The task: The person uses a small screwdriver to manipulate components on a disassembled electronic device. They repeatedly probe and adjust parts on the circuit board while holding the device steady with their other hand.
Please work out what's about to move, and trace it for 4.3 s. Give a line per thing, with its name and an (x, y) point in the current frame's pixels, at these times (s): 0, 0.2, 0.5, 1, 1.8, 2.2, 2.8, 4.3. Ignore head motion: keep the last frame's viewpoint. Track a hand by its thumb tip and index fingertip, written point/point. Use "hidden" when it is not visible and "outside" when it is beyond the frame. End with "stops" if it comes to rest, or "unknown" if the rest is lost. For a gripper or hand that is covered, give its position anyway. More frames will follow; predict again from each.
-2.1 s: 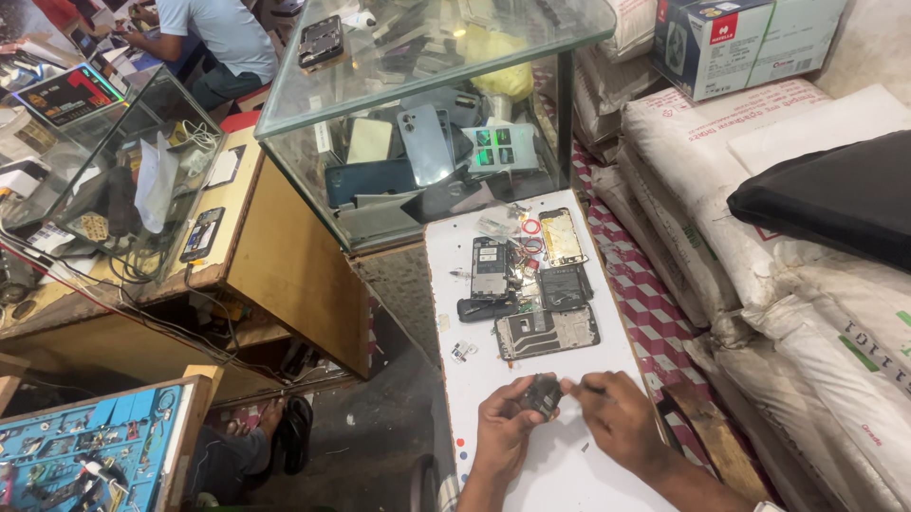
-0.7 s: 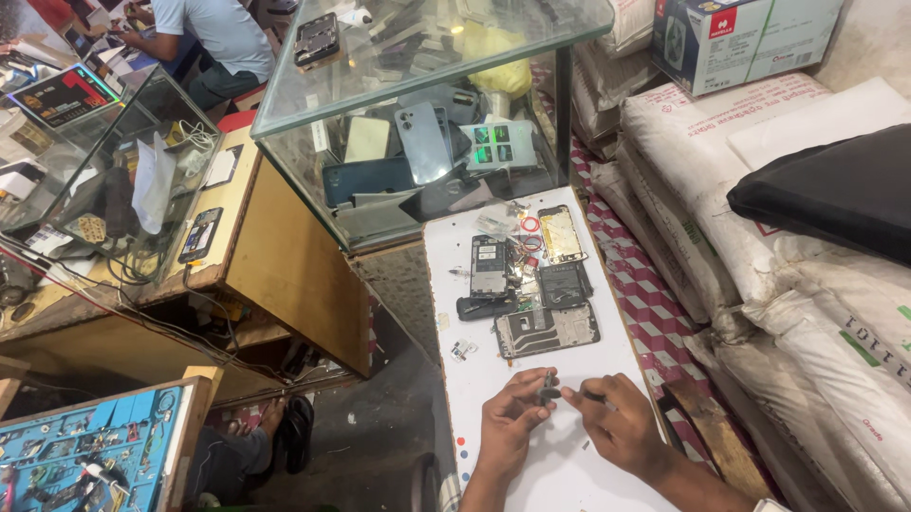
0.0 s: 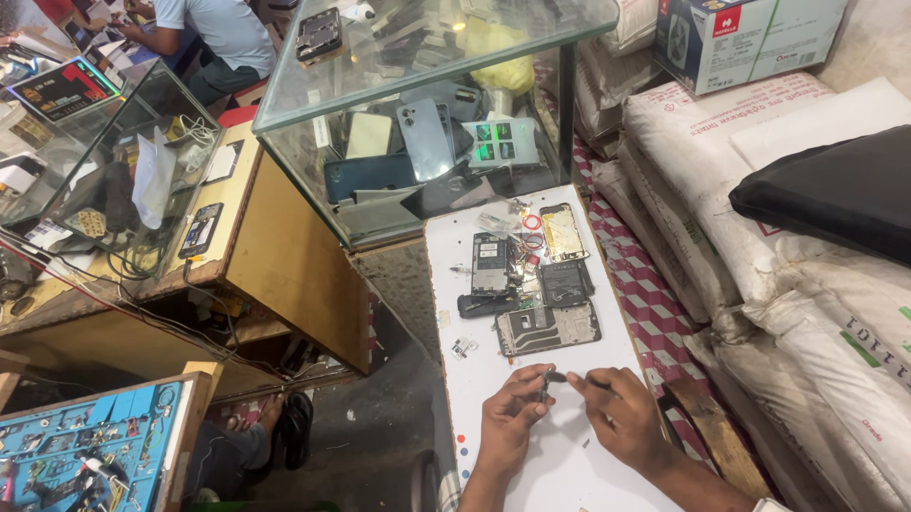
left hand: (547, 405)/(545, 382) (547, 404)/(546, 381) (546, 405)/(545, 382) (548, 405)/(546, 380) (553, 408)/(542, 373) (550, 408)/(539, 372) (530, 404)/(520, 367) (523, 398)/(515, 369)

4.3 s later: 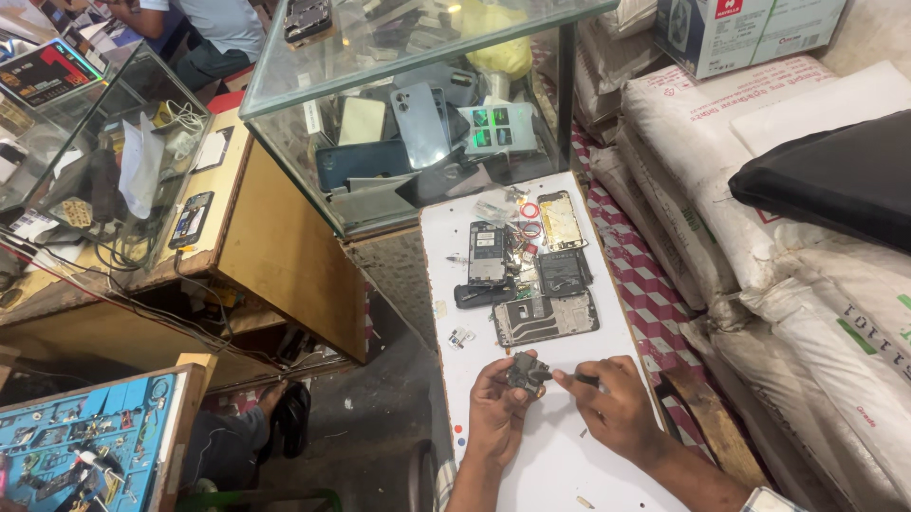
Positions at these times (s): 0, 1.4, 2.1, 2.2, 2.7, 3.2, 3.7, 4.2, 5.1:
small dark circuit board: (528, 373) (528, 377) (531, 381) (542, 388) (535, 383) (517, 377) (521, 376) (538, 388) (558, 391)
slim black hand tool: (584, 378) (577, 389) (582, 381) (586, 376) (582, 385) (578, 387) (581, 382) (583, 379) (597, 360)
left hand: (521, 389)/(513, 360) (527, 393)/(516, 362) (523, 398)/(517, 365) (539, 405)/(530, 372) (534, 403)/(524, 368) (512, 393)/(506, 359) (517, 393)/(514, 359) (535, 402)/(529, 367) (559, 409)/(550, 377)
right hand: (573, 396)/(553, 377) (570, 400)/(549, 382) (576, 397)/(554, 376) (579, 392)/(558, 371) (575, 399)/(552, 381) (573, 401)/(548, 384) (577, 397)/(553, 377) (583, 395)/(558, 370) (597, 377)/(580, 347)

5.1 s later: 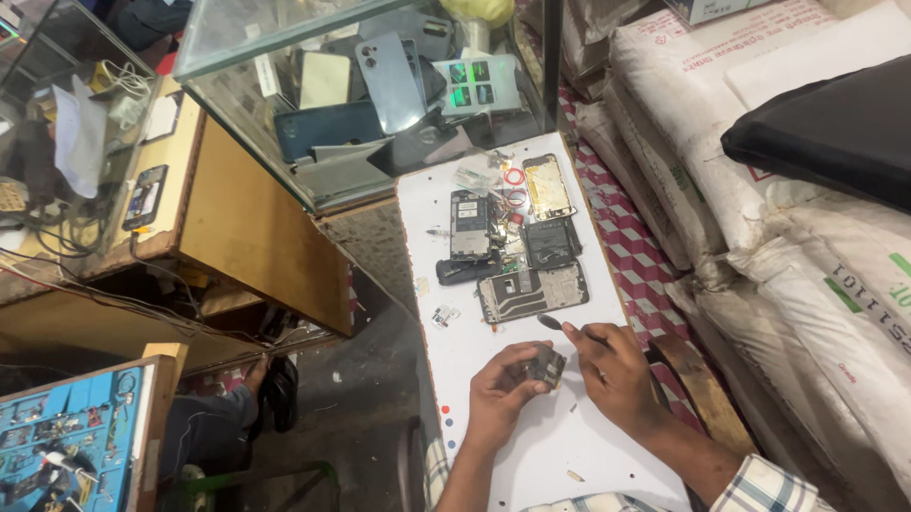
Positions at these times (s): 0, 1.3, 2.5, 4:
small dark circuit board: (545, 366) (526, 350) stops
slim black hand tool: (585, 336) (595, 307) (586, 310) (595, 318)
left hand: (546, 387)/(537, 354) (507, 375)/(514, 364) (411, 452)/(396, 452) (520, 453)/(493, 442)
right hand: (585, 352)/(568, 323) (598, 330)/(592, 304) (587, 329)/(583, 303) (597, 338)/(591, 312)

